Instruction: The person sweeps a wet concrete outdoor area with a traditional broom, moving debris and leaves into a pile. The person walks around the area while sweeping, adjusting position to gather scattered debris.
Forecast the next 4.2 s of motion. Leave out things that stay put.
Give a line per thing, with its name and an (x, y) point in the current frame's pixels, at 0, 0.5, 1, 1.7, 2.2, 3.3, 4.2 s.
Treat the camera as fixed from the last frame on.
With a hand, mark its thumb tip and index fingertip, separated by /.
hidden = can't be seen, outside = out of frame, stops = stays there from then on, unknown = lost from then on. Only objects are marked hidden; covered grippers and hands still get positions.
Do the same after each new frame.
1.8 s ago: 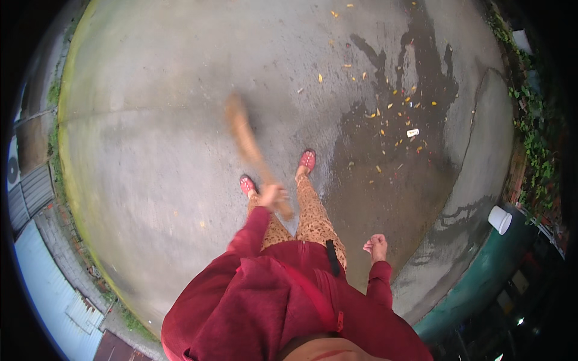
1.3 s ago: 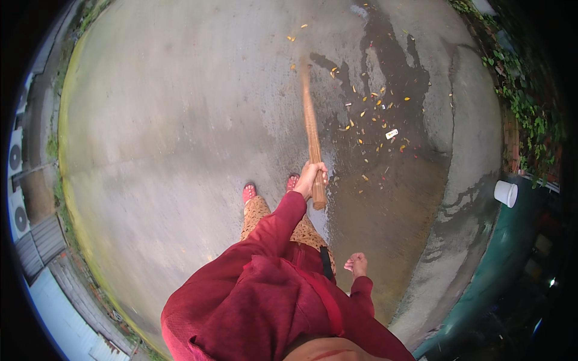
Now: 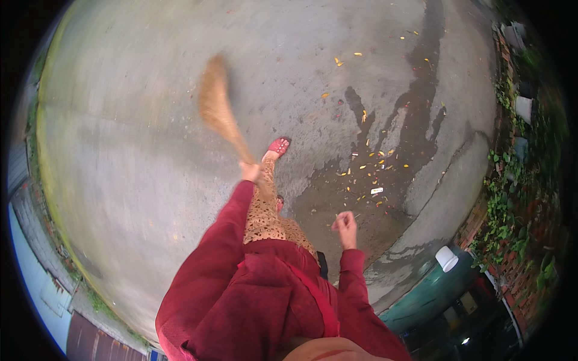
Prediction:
straw stick broom: (228, 125) (351, 123) (378, 157) (374, 218) (317, 236) (351, 182) (292, 261)
left hand: (259, 166)/(254, 161) (330, 160)/(330, 152) (349, 173)/(345, 171) (328, 229)/(329, 221) (297, 230)/(292, 226) (330, 169)/(328, 166) (363, 55)/(358, 51)
right hand: (340, 217)/(340, 218) (339, 241)/(339, 241) (303, 259)/(302, 258) (318, 244)/(311, 237) (300, 213)/(300, 212) (334, 155)/(330, 151) (295, 242)/(295, 240)

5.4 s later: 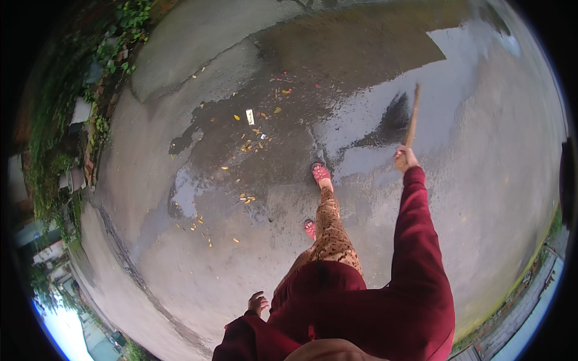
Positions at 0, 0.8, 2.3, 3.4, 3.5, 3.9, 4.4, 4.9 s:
straw stick broom: (412, 126) (297, 105) (342, 56) (279, 148) (289, 148) (222, 186) (223, 162) (187, 195)
left hand: (263, 298)/(263, 292) (267, 270)/(265, 264) (247, 250)/(247, 243) (294, 183)/(294, 186) (301, 186)/(301, 189) (234, 211)/(236, 213) (252, 187)/(255, 190) (203, 201)/(205, 201)
right hand: (397, 147)/(399, 148) (341, 159)/(342, 155) (347, 88)/(351, 89) (266, 221)/(268, 224) (271, 219)/(272, 221) (228, 239)/(231, 239) (236, 224)/(238, 224) (199, 226)/(201, 226)

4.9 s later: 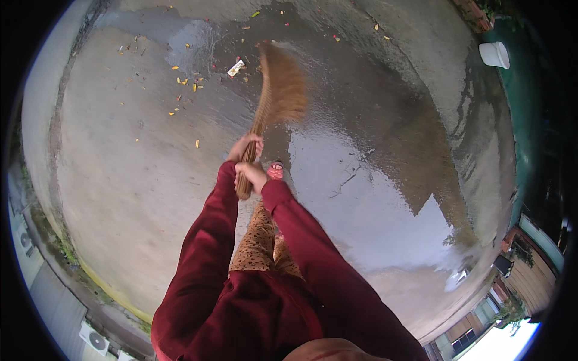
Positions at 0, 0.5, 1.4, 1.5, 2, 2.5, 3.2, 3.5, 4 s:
straw stick broom: (261, 116) (394, 160) (348, 19) (383, 39) (381, 26) outside outside (390, 8) (392, 1)
left hand: (262, 140)/(261, 141) (375, 205)/(370, 209) (367, 74)/(357, 66) (388, 95)/(381, 89) (367, 45)/(364, 45) (362, 35)/(355, 32) (300, 7)/(298, 8) (388, 43)/(380, 39) (378, 16)/(375, 16)
right hand: (239, 170)/(240, 172) (349, 224)/(349, 228) (373, 93)/(373, 96) (385, 108)/(381, 107) (344, 43)/(343, 46) (362, 42)/(359, 45) (295, 7)/(297, 10) (378, 33)/(381, 35) (357, 13)/(356, 13)

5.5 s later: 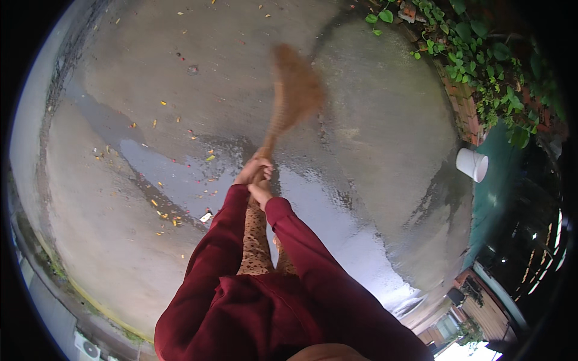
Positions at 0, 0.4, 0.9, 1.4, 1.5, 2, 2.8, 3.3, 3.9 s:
straw stick broom: (279, 122) (277, 108) (429, 156) (333, 44) (334, 28) (386, 15) (377, 20) (397, 41) outside
left hand: (274, 163)/(273, 161) (299, 177)/(280, 154) (238, 157)/(237, 145) (217, 186)/(219, 180) (231, 134)/(234, 127) (175, 141)/(179, 137) (169, 60)/(171, 58) (185, 47)/(184, 46) (213, 33)/(213, 33)
right hand: (256, 182)/(258, 176) (295, 216)/(296, 218) (408, 160)/(408, 165) (343, 96)/(344, 97) (355, 89)/(354, 88) (372, 46)/(374, 48) (376, 84)/(378, 84) (360, 38)/(360, 41) (366, 10)/(369, 12)

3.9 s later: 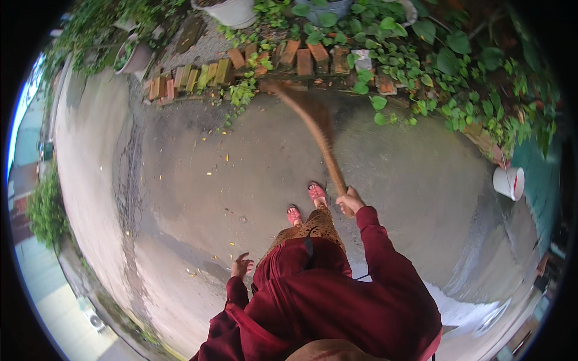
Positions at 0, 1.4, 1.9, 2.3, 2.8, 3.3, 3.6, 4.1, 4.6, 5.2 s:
straw stick broom: (321, 137) (268, 124) (251, 125) (252, 129) (262, 145) (299, 134) (283, 146) (275, 137) (296, 173) (245, 161)
left hand: (249, 262)/(248, 254) (283, 283)/(283, 277) (291, 285)/(289, 278) (289, 287)/(288, 281) (284, 279)/(283, 271) (293, 271)/(292, 265) (287, 262)/(288, 255) (284, 220)/(292, 216) (317, 189)/(317, 188) (268, 176)/(265, 171)
right hand: (338, 197)/(341, 197) (303, 165)/(305, 161) (301, 148)/(303, 146) (308, 138)/(310, 135) (312, 152)/(312, 149) (302, 182)/(304, 183) (343, 174)/(340, 166) (326, 155)/(328, 153) (306, 217)/(308, 219) (266, 207)/(269, 204)

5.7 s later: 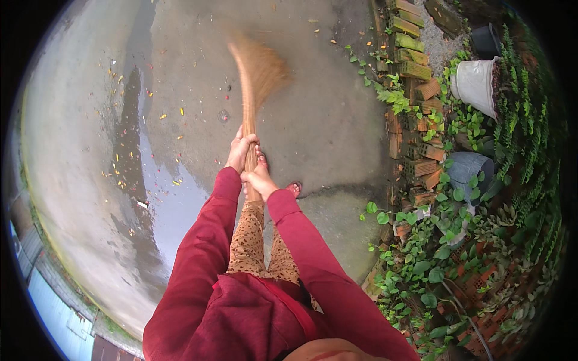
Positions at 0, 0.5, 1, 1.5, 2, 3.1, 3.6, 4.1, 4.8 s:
straw stick broom: (250, 110) (378, 102) (375, 73) (405, 58) (371, 38) outside outside outside outside
left hand: (260, 140)/(254, 126) (373, 136)/(370, 123) (392, 113)/(371, 97) (419, 102)/(398, 84) (392, 76)/(367, 63) outside (313, 18)/(292, 14) outside outside
right hand: (246, 176)/(247, 171) (347, 156)/(346, 157) (389, 148)/(386, 137) (424, 130)/(419, 125) (402, 102)/(395, 97) (301, 8)/(302, 12) (302, 50)/(300, 48) (315, 1)/(315, 4) outside

